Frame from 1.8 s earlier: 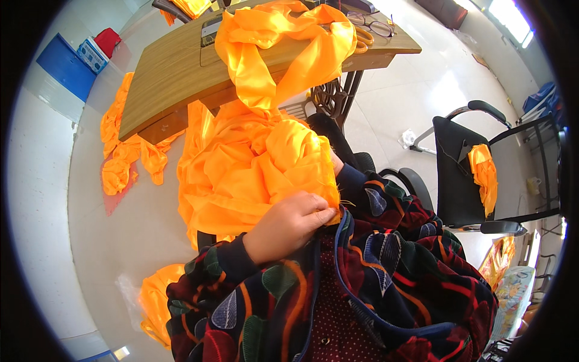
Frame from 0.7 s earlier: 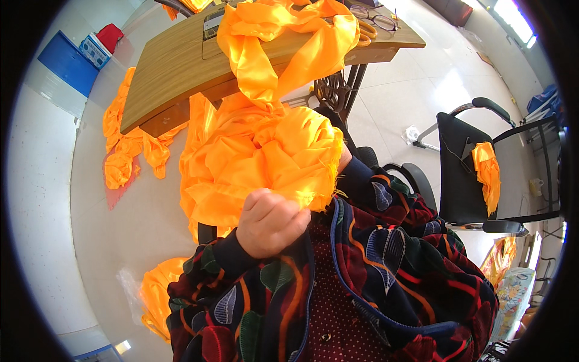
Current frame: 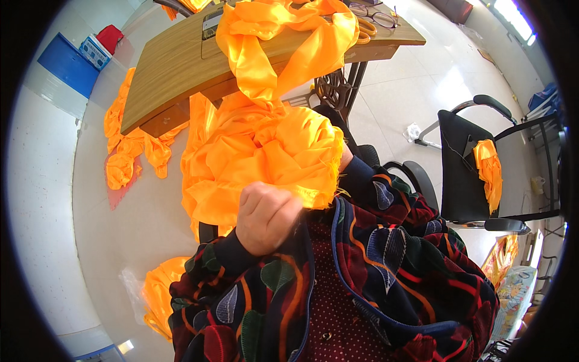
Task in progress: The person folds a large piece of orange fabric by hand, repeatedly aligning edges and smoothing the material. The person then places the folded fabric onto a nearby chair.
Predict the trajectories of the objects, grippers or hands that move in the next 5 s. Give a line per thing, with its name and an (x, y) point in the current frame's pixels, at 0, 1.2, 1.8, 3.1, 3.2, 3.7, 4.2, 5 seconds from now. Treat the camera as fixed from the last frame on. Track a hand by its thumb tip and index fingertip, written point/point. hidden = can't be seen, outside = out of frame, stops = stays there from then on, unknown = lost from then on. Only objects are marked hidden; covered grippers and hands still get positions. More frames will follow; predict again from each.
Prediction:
large orange satin fabric: (264, 161) (261, 156) (260, 154) (257, 158) (257, 158) (256, 155) stops
left hand: (296, 210)/(300, 200) (292, 209)/(296, 190) (285, 194)/(289, 178) (289, 208)/(294, 209) (287, 210)/(292, 207) (266, 192)/(269, 179) (262, 181)/(261, 175) (242, 168)/(248, 164)
right hand: (308, 127)/(294, 117) (301, 143)/(291, 130) (303, 140)/(292, 126) (302, 133)/(294, 127) (299, 138)/(294, 131) (306, 127)/(300, 126) stops

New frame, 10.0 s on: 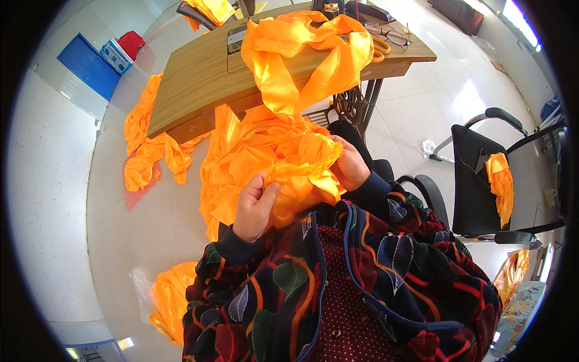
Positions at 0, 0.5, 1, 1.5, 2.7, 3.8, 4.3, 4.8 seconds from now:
large orange satin fabric: (275, 165) (275, 165) (275, 165) (275, 165) (269, 171) (299, 169) (295, 165) (299, 154)
left hand: (276, 184)/(283, 176) (278, 185)/(284, 179) (278, 185)/(284, 180) (279, 185)/(284, 180) (227, 166)/(232, 148) (282, 150)/(289, 154) (288, 147)/(290, 147) (292, 156)/(297, 146)
right hand: (324, 143)/(318, 139) (325, 142)/(319, 140) (324, 143)/(320, 139) (324, 142)/(320, 139) (314, 151)/(314, 141) (370, 126)/(369, 120) (296, 134)/(312, 128) (279, 61)/(278, 30)

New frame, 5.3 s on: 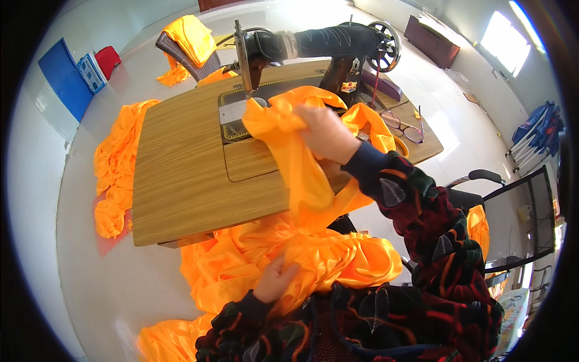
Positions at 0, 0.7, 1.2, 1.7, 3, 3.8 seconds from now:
large orange satin fabric: (299, 255) (301, 258) (303, 256) (315, 255) (307, 262) (291, 269)
long orange satin strip: (299, 149) (350, 166) (362, 153) (469, 153) (472, 240) (472, 240)
left hand: (295, 267)/(300, 257) (293, 268)/(298, 261) (290, 268)/(296, 260) (280, 267)/(285, 258) (297, 265)/(302, 253) (273, 259)/(273, 262)
right hand: (304, 129)/(297, 112) (363, 149)/(354, 128) (368, 130)/(363, 123) (519, 126)/(516, 109) (333, 242)/(318, 219) (306, 251)/(299, 243)

